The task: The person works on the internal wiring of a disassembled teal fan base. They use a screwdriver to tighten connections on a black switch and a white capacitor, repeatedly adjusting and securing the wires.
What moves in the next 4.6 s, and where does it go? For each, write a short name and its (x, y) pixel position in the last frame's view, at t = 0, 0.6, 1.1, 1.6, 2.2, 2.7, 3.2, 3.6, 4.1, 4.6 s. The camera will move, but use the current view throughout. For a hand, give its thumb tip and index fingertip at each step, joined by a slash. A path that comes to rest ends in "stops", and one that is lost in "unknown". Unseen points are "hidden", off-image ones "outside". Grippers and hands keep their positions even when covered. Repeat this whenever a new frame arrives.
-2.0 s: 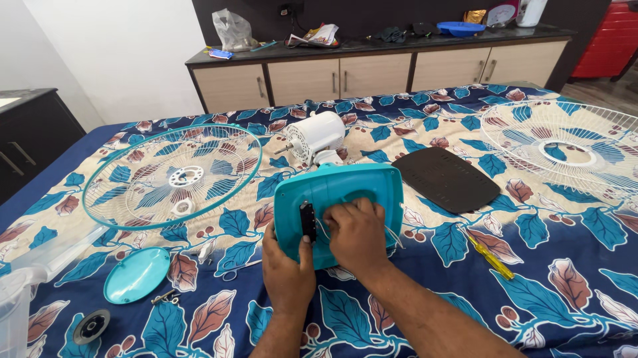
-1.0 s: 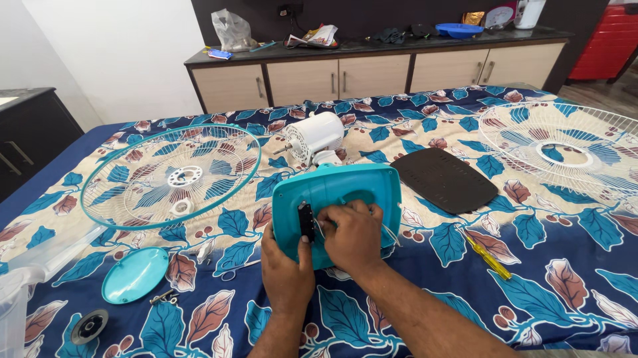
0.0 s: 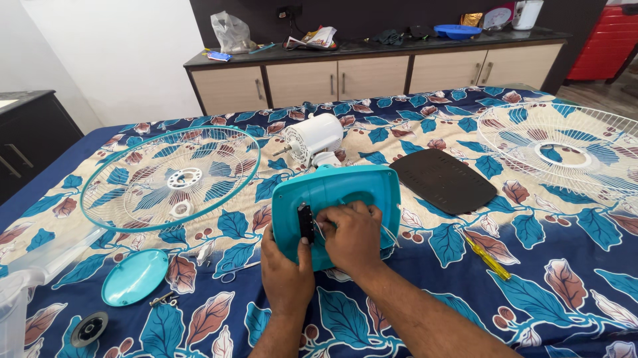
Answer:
thin fan wires: (321, 230) (326, 239) (329, 242) stops
left hand: (304, 240)/(273, 224) (330, 251)/(318, 239) (328, 248)/(323, 249) (318, 244)/(315, 260) (327, 246)/(321, 250) (323, 245)/(320, 253) (334, 252)/(320, 238) (326, 246)/(322, 250) (321, 245)/(315, 261) (331, 249)/(326, 245)
right hand: (321, 224)/(320, 223) (333, 246)/(336, 245) (332, 249)/(334, 241) (331, 250)/(334, 249) stops

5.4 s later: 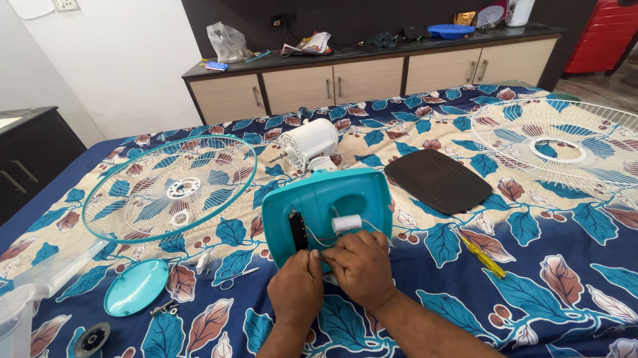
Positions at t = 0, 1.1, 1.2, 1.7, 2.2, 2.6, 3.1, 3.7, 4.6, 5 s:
small blue-handled scissors: (236, 275) (236, 275) (236, 275) (236, 275) (236, 275) (236, 275) (236, 275) (236, 275) (233, 291) (237, 307)
left hand: (315, 252)/(310, 265) (319, 252)/(316, 256) (319, 252)/(315, 257) (311, 252)/(304, 261) (321, 255)/(316, 259) (316, 252)/(311, 266) (288, 255)/(290, 262) (220, 300)/(232, 272) (227, 297)/(218, 293) (230, 321)/(229, 315)

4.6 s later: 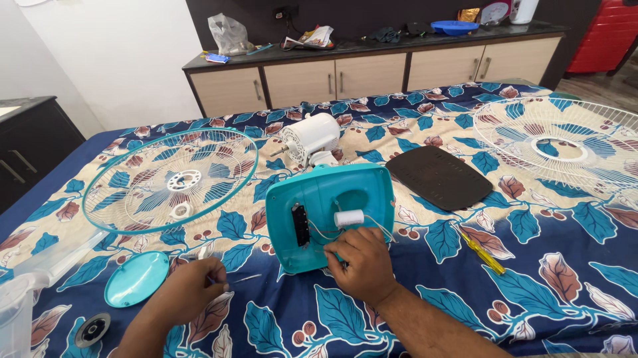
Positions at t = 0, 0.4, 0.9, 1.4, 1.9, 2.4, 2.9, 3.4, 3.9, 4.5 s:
small blue-handled scissors: (235, 281) (239, 297) (239, 297) (286, 277) (323, 254) (343, 260) (324, 257) stops
left hand: (229, 288)/(220, 284) (231, 311)/(231, 306) (230, 306)/(229, 301) (278, 293)/(275, 291) (321, 269)/(317, 264) (345, 266)/(335, 267) (324, 273)/(312, 265) (330, 278)/(309, 261) (331, 279)/(315, 271) (331, 279)/(316, 271)
right hand: (327, 254)/(329, 251) (327, 255)/(328, 252) (327, 254)/(329, 252) (327, 253)/(329, 250) (338, 239)/(341, 236) (342, 239)/(346, 235) (334, 246)/(334, 240) stops

